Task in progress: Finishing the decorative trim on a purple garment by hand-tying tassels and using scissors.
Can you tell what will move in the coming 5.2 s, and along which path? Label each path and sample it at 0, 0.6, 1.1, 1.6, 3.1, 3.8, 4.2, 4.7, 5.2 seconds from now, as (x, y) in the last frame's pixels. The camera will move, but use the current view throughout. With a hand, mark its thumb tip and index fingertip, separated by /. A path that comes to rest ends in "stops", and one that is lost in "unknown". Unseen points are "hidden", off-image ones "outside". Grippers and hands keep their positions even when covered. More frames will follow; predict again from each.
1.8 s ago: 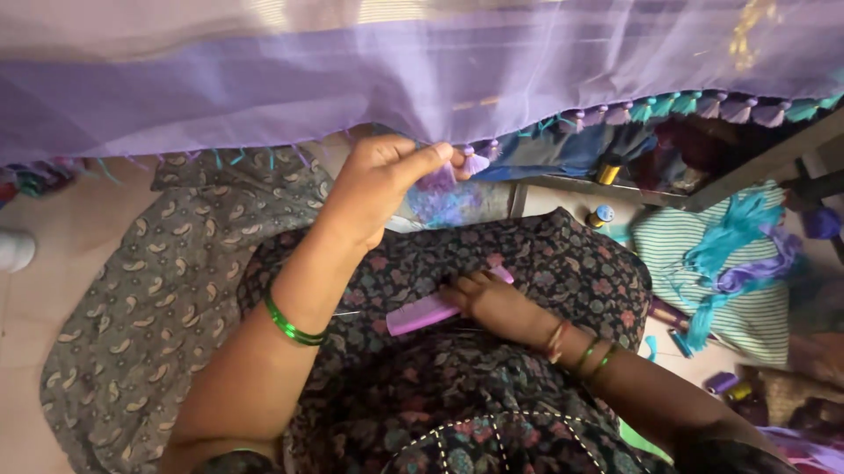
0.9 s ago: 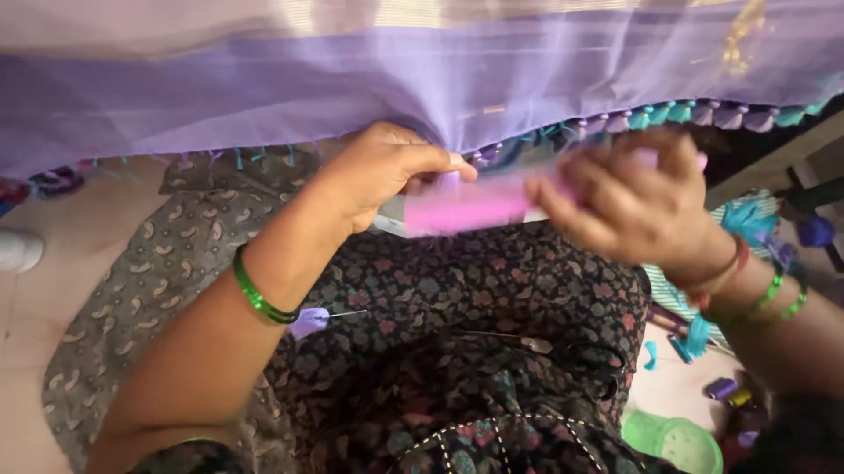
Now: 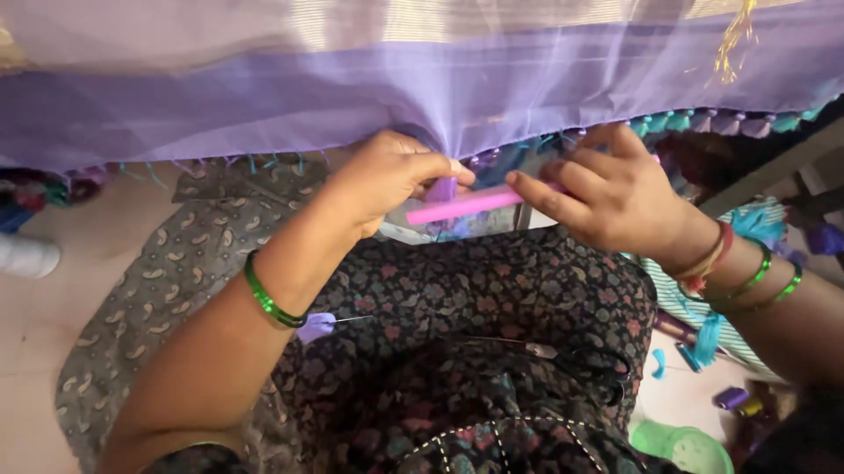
pink comb: (527, 191) (638, 216) (604, 227) (468, 339) stops
purple tassel thread bunch: (443, 194) (478, 151) (429, 192) (443, 183) (452, 187) (454, 190) (463, 191) (465, 202) (446, 189)
purple saree with tassel trim: (422, 82) (452, 80) (442, 84) (439, 84) (433, 78) (431, 79) (432, 78) (427, 88) (407, 91)
gold thread bundle: (733, 39) (733, 39) (733, 39) (733, 39) (733, 39) (727, 5) (723, 17) stops
left hand: (461, 170)/(461, 182) (456, 166)/(446, 192) (439, 160)/(444, 181) (445, 183)/(454, 182) (451, 167)/(455, 167) (451, 168)/(455, 165) (460, 176)/(469, 181) (452, 178)/(465, 184) (436, 169)/(451, 171)
right hand: (543, 185)/(513, 172) (580, 187)/(599, 191) (548, 208)/(563, 209) (482, 219)/(478, 214) outside (770, 44)/(751, 9) (519, 206)/(514, 195) (529, 217)/(529, 214) (660, 206)/(665, 210)

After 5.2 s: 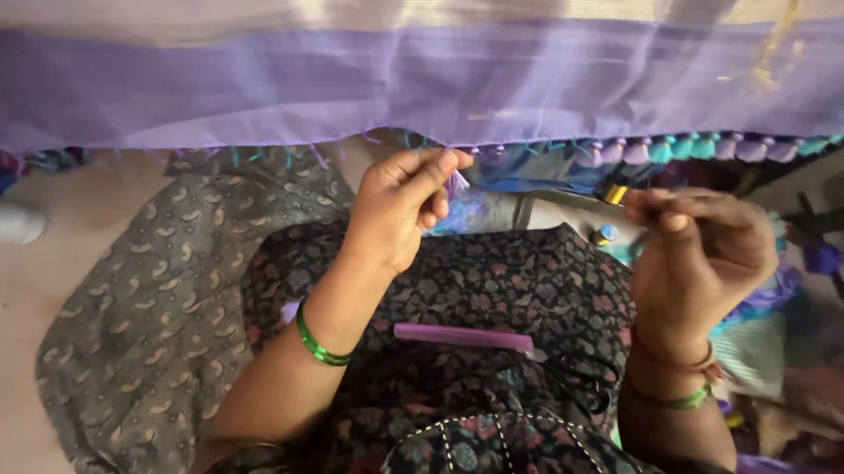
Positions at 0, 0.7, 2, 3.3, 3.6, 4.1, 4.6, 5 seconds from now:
purple tassel thread bunch: (456, 180) (455, 183) (474, 201) (449, 162) stops
purple saree with tassel trim: (422, 76) (410, 80) (422, 83) (396, 60) (391, 60) (419, 63) (426, 56) (425, 59)
left hand: (448, 159)/(463, 162) (443, 164)/(458, 166) (462, 172)/(477, 177) (449, 169)/(454, 156) (444, 163)/(443, 155) (442, 179)/(445, 163) (442, 163)/(431, 165) (447, 169)/(454, 162)
right hand: (676, 208)/(682, 212) (693, 202)/(686, 211) (482, 242)/(485, 226) (444, 154)/(436, 138) (444, 131)/(447, 124) (478, 171)/(481, 157) (438, 150)/(430, 129) (459, 181)/(453, 151)

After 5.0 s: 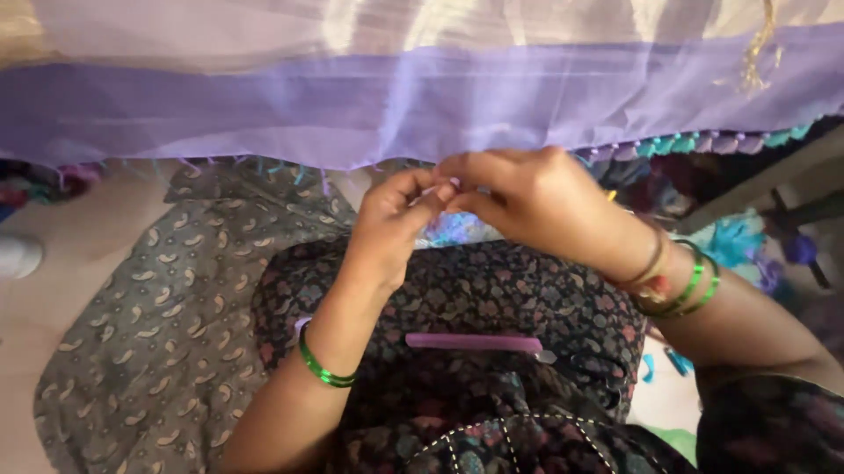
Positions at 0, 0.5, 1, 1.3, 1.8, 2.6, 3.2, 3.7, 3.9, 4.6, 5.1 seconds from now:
purple saree with tassel trim: (422, 90) (424, 93) (428, 91) (438, 96) (425, 102) (426, 94) (417, 97) (422, 100) (432, 101) (439, 99) (425, 98)
left hand: (447, 191)/(453, 184) (451, 191)/(439, 186) (455, 191)/(455, 183) (463, 197)/(459, 193) (462, 203)/(449, 197) (463, 205)/(456, 197) (446, 202)/(446, 195) (456, 205)/(456, 204) (459, 214)/(459, 211) (455, 205)/(488, 179) (457, 187)/(486, 157)
right hand: (460, 203)/(452, 174) (484, 181)/(463, 176) (480, 165)/(480, 149) (478, 181)/(471, 183) (464, 185)/(460, 190) (464, 181)/(479, 179) (471, 186)/(461, 173) (482, 184)/(475, 173) (485, 191)/(482, 182) (483, 208)/(483, 202) (480, 209)/(481, 200)

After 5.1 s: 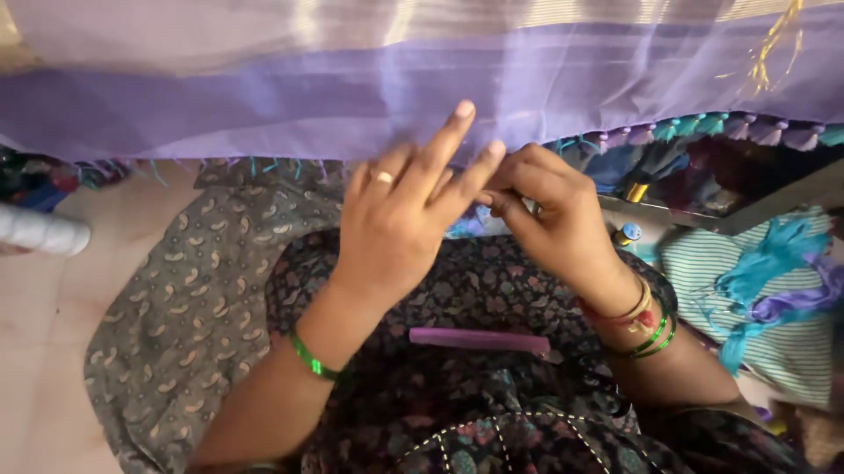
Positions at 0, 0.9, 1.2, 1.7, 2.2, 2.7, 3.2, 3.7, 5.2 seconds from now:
black-handled scissors: (557, 358) (557, 358) (557, 358) (557, 358) (557, 358) (557, 358) (557, 358) (557, 358) (625, 394)
purple tassel thread bunch: hidden (463, 193) (465, 181) (466, 189) (468, 198) (469, 208) (467, 220) (470, 198) (475, 168)
purple saree with tassel trim: (429, 82) (443, 77) (442, 75) (423, 77) (443, 76) (465, 73) (475, 76) (472, 75) (492, 110)
left hand: (459, 174)/(490, 143) (450, 171)/(441, 175) (470, 187)/(467, 181) (450, 181)/(451, 179) (455, 186)/(448, 181) (475, 200)/(466, 189) (475, 196)/(470, 188) (454, 166)/(450, 175) (449, 146)/(442, 154)
right hand: (488, 197)/(488, 188) (522, 188)/(487, 177) (491, 199)/(490, 184) (470, 178)/(467, 131) (471, 176)/(461, 163) (490, 195)/(489, 177) (489, 210)/(491, 179) (508, 180)/(520, 180) (652, 439)/(638, 420)

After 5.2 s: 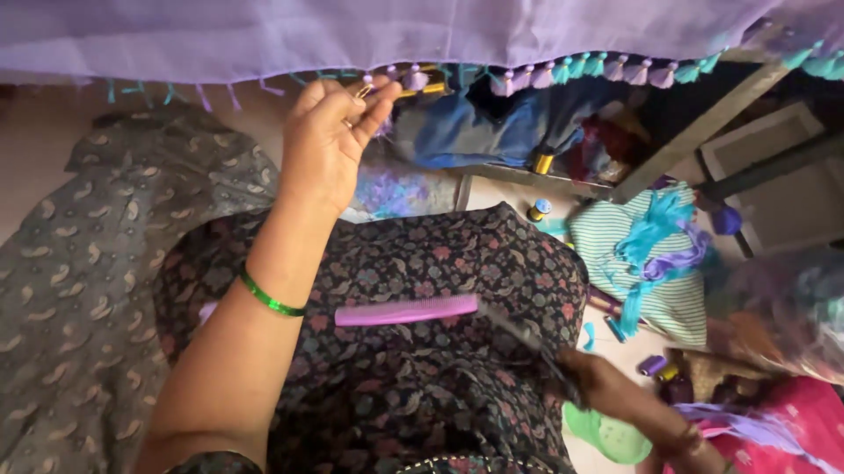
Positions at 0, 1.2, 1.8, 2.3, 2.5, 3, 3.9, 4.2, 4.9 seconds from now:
black-handled scissors: (538, 348) (523, 206) (524, 159) (476, 119) (466, 120) (474, 134) (473, 315) (473, 358) (473, 358)
purple tassel thread bunch: (381, 121) (381, 106) (383, 116) (387, 125) (388, 130) (380, 140) (391, 205) hidden hidden
purple saree with tassel trim: (382, 33) outside outside outside outside (360, 17) stops
left hand: (353, 97)/(346, 104) (384, 75)/(383, 70) (384, 99)/(393, 103) (383, 110)/(397, 110) (385, 112)/(396, 110) (376, 124)/(387, 122) (373, 190)/(382, 189) (353, 217)/(349, 210) (401, 218)/(389, 198)
right hand: (561, 384)/(549, 369) (540, 250)/(543, 247) (542, 223)/(559, 188) (508, 172)/(527, 140) (508, 160)/(514, 132) (520, 177)/(513, 150) (418, 229)/(411, 217) (437, 212)/(438, 214) (454, 197)/(459, 190)

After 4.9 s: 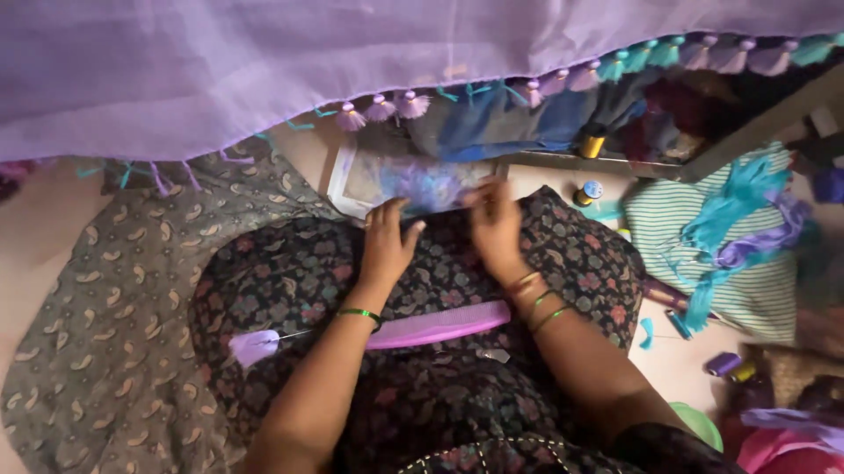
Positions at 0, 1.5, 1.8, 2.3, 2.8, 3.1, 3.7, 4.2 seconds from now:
pink comb: (435, 325) (565, 250) (557, 315) (660, 300) (614, 301) (638, 300) (609, 302) (628, 291)
purple tassel thread bunch: hidden (405, 236) (410, 231) (488, 247) (592, 269) (595, 274) stops
left hand: (420, 223)/(406, 202) (401, 226)/(397, 227) (406, 222)/(402, 223) (556, 205)/(553, 200) (580, 287)/(586, 284) (575, 288)/(579, 288) stops
right hand: (475, 197)/(480, 189) (589, 288)/(592, 279) (607, 337)/(598, 321) (684, 320)/(681, 304) (629, 341)/(630, 329) (626, 334)/(642, 315) (625, 329)/(638, 317) (636, 326)/(650, 311)

